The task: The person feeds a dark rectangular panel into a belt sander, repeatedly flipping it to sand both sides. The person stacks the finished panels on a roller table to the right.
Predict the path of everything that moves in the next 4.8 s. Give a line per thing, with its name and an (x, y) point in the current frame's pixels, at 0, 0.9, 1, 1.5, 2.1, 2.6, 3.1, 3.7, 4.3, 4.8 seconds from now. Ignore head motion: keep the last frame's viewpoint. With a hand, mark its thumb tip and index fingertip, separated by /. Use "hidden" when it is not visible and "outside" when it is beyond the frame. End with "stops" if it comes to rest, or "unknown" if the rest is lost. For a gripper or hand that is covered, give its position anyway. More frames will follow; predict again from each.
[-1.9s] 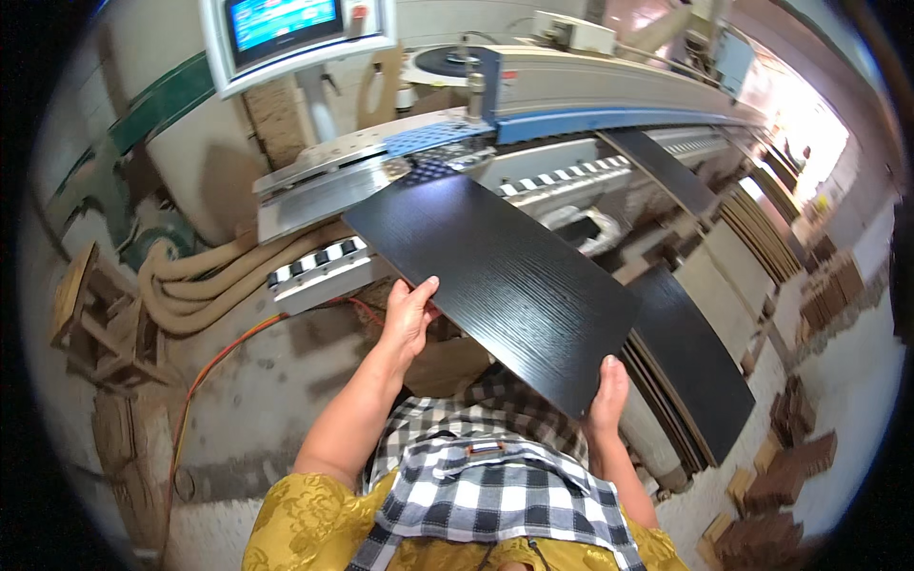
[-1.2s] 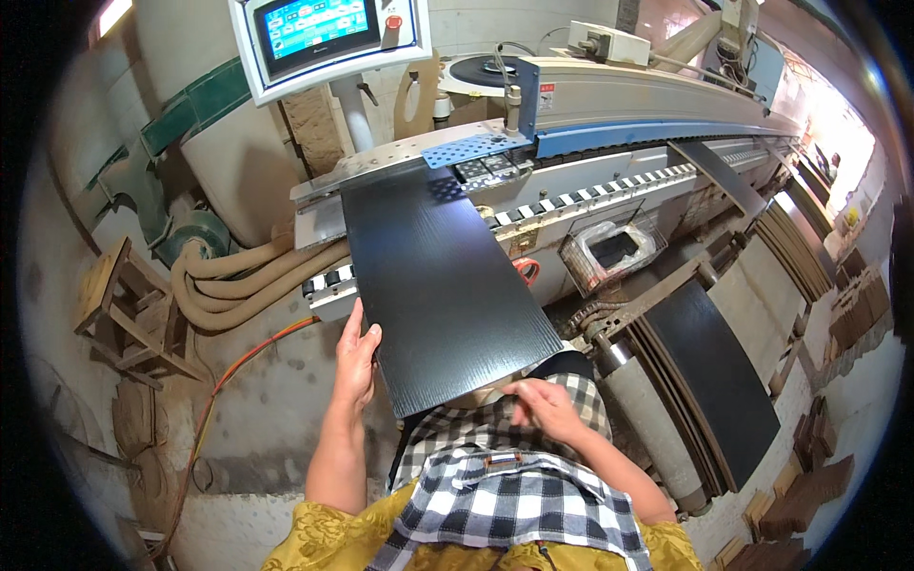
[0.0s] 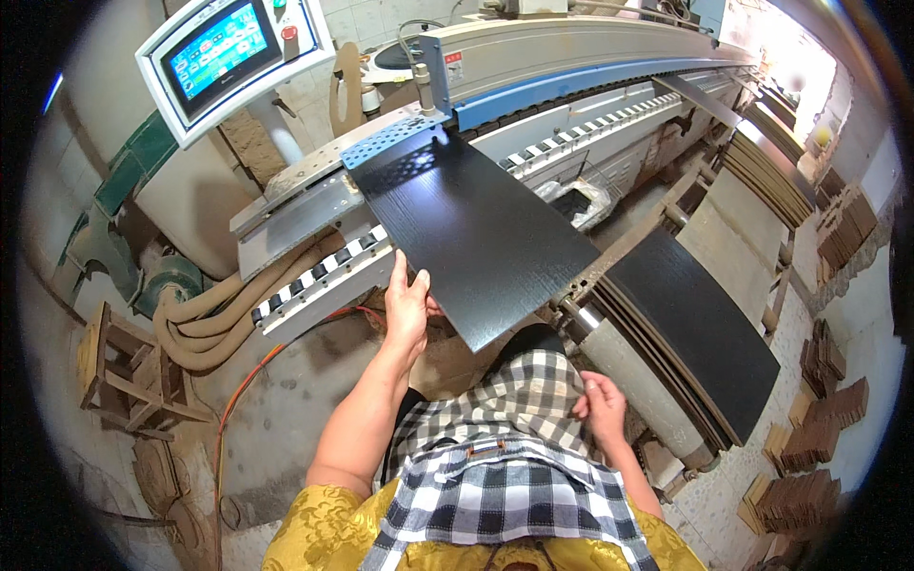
black rectangular wood panel: (471, 236) (610, 159) stops
black rectangular wood panel: (700, 325) (696, 327) (690, 332) (628, 369) (393, 295) (342, 300) (368, 292) (444, 252) (544, 210) (594, 161)
left hand: (425, 273)/(401, 252) (604, 302)/(595, 266) (601, 309)/(589, 278) (513, 333)/(505, 325) (384, 308)/(386, 298) (334, 336)/(314, 315) (338, 339)/(323, 313) (402, 294)/(381, 271) (480, 239)/(474, 225) (607, 305)/(593, 273)
right hand: (589, 383)/(581, 376) (752, 422)/(750, 424) (754, 430)/(747, 432) (728, 443)/(717, 444) (542, 358)/(532, 373) (462, 374)/(454, 389) (536, 402)/(535, 396) (543, 401)/(538, 394) (719, 388)/(716, 379) (751, 418)/(751, 421)

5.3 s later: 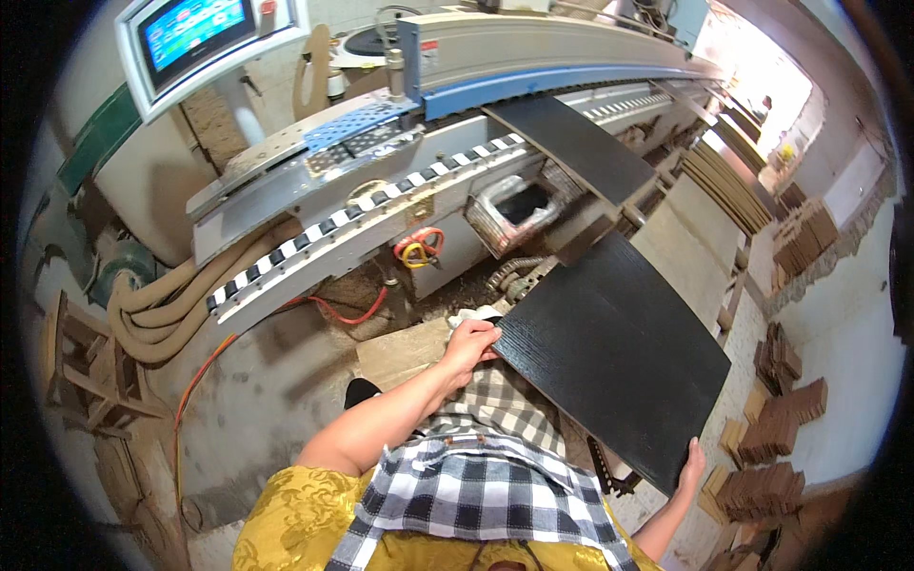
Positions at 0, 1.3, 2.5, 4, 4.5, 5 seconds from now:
black rectangular wood panel: (617, 357) (304, 290) (417, 231) (564, 134) stops
black rectangular wood panel: hidden (651, 326) (651, 326) (615, 355) (451, 280) (324, 280)
left hand: (498, 328)/(495, 324) (293, 336)/(275, 308) (376, 280)/(350, 257) (500, 327)/(493, 321) (404, 290)/(394, 284) (318, 330)/(293, 304)
right hand: (696, 438)/(684, 444) (434, 365)/(420, 372) (513, 386)/(504, 386) (694, 440)/(681, 449) (609, 350)/(598, 358) (445, 348)/(434, 365)

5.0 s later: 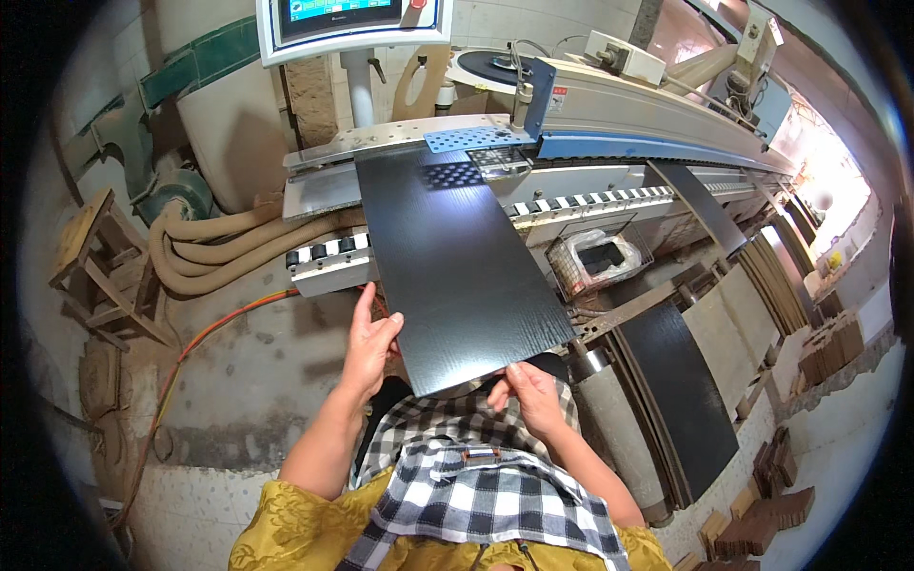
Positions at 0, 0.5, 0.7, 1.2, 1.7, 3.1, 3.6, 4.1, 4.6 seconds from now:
black rectangular wood panel: (454, 271) (463, 271) (480, 269) (541, 254) (586, 252) (689, 214) stops
black rectangular wood panel: (683, 388) (683, 388) (683, 388) (683, 388) (683, 388) (632, 417) (523, 294) (459, 270) (480, 270)
left hand: (400, 317)/(376, 286) (394, 310)/(377, 277) (400, 307)/(382, 275) (452, 291)/(430, 263) (504, 277)/(478, 250) (548, 349)/(541, 345) (469, 288)/(468, 283) (401, 312)/(380, 283) (393, 310)/(375, 278)
right hand: (514, 366)/(497, 379) (546, 421)/(537, 423) (543, 422)/(536, 422) (547, 423)/(538, 422) (633, 431)/(625, 427) (692, 504)/(678, 509) (616, 385)/(602, 390) (510, 365)/(495, 380) (536, 425)/(533, 422)

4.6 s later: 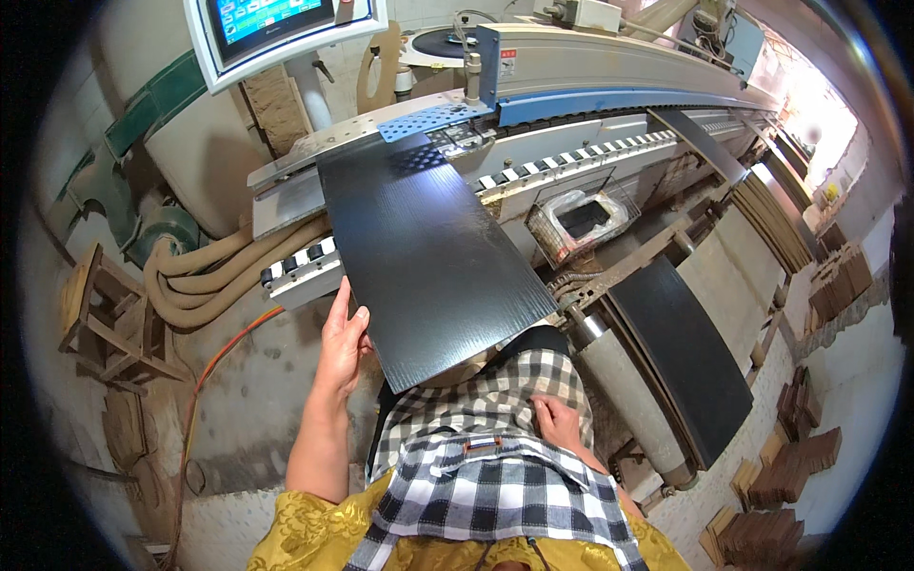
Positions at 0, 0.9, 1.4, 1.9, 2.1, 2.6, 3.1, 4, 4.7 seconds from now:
black rectangular wood panel: (426, 261) (512, 228) (597, 213) (652, 180) stops
black rectangular wood panel: (685, 354) (685, 354) (685, 354) (678, 351) (668, 365) (616, 364) (460, 280) (398, 264) (489, 235)
left hand: (369, 310)/(349, 280) (448, 271)/(422, 247) (515, 241)/(510, 224) (603, 322)/(598, 290) (584, 328)/(576, 316) (507, 307)/(495, 299) (413, 280)/(414, 271) (334, 307)/(320, 278) (397, 277)/(378, 252)
right hand: (540, 402)/(537, 399) (559, 398)/(551, 396) (725, 419)/(725, 414) (724, 446)/(724, 449) (723, 467)/(713, 472) (710, 443)/(697, 443) (583, 346)/(569, 350) (546, 390)/(539, 389) (548, 390)/(539, 387)

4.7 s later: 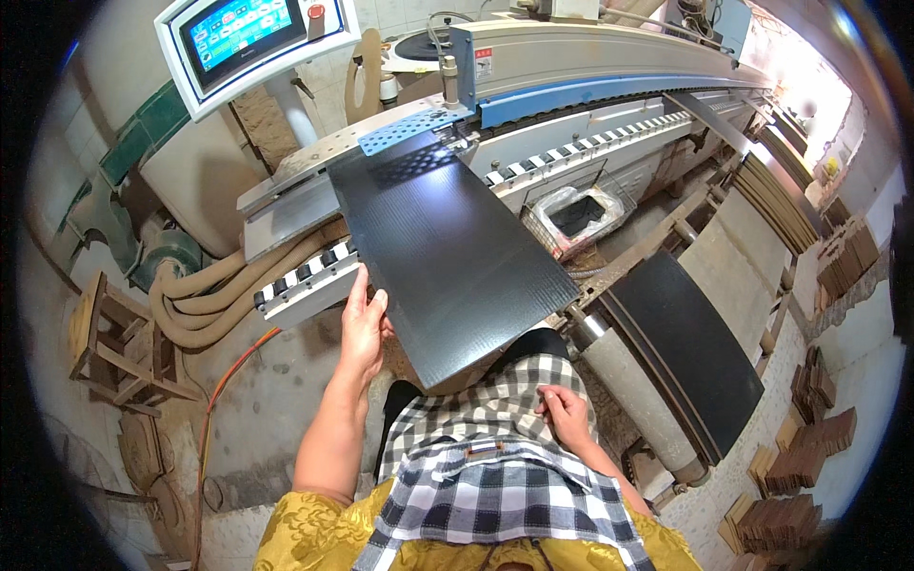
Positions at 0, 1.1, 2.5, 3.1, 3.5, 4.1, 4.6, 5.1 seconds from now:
black rectangular wood panel: (446, 257) (650, 137) (650, 137) (650, 137) (650, 137) (650, 137) (650, 137) hidden
black rectangular wood panel: (688, 343) (687, 341) (406, 284) (371, 288) (402, 279) (471, 244) (573, 217) (640, 173)
left hand: (384, 293)/(365, 268) (604, 319)/(600, 281) (394, 299)/(381, 285) (357, 325)/(340, 298) (359, 323)/(341, 295) (415, 292)/(392, 266) (488, 243)/(476, 221) (600, 325)/(595, 289)
right hand: (550, 394)/(541, 391) (728, 436)/(736, 439) (548, 351)/(536, 364) (541, 390)/(539, 391) (546, 401)/(544, 400) (545, 403)/(544, 401) (672, 392)/(665, 388) (726, 437)/(735, 440)

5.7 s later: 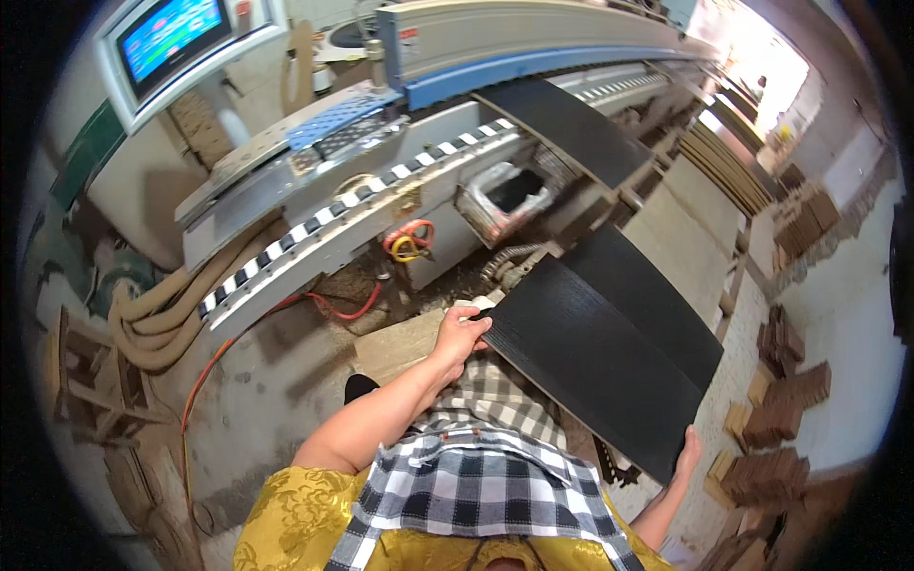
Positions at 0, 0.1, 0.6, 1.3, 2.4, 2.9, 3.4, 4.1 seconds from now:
black rectangular wood panel: (593, 364) (566, 342) (360, 281) (289, 290) (384, 228) (492, 191) (555, 138) (555, 138)
black rectangular wood panel: (650, 297) (650, 297) (650, 297) (650, 297) (650, 297) (650, 297) (638, 308) (568, 331)
left hand: (486, 316)/(475, 310) (445, 301)/(432, 289) (331, 290)/(331, 280) (264, 334)/(252, 309) (347, 269)/(326, 248) (419, 218)/(419, 205) (548, 298)/(541, 262) (451, 289)/(437, 281)
right hand: (692, 422)/(680, 426) (684, 405)/(672, 404) (522, 330)/(510, 345) (468, 374)/(468, 373) (489, 383)/(487, 382) (665, 363)/(662, 358) (693, 398)/(699, 401) (674, 400)/(662, 401)

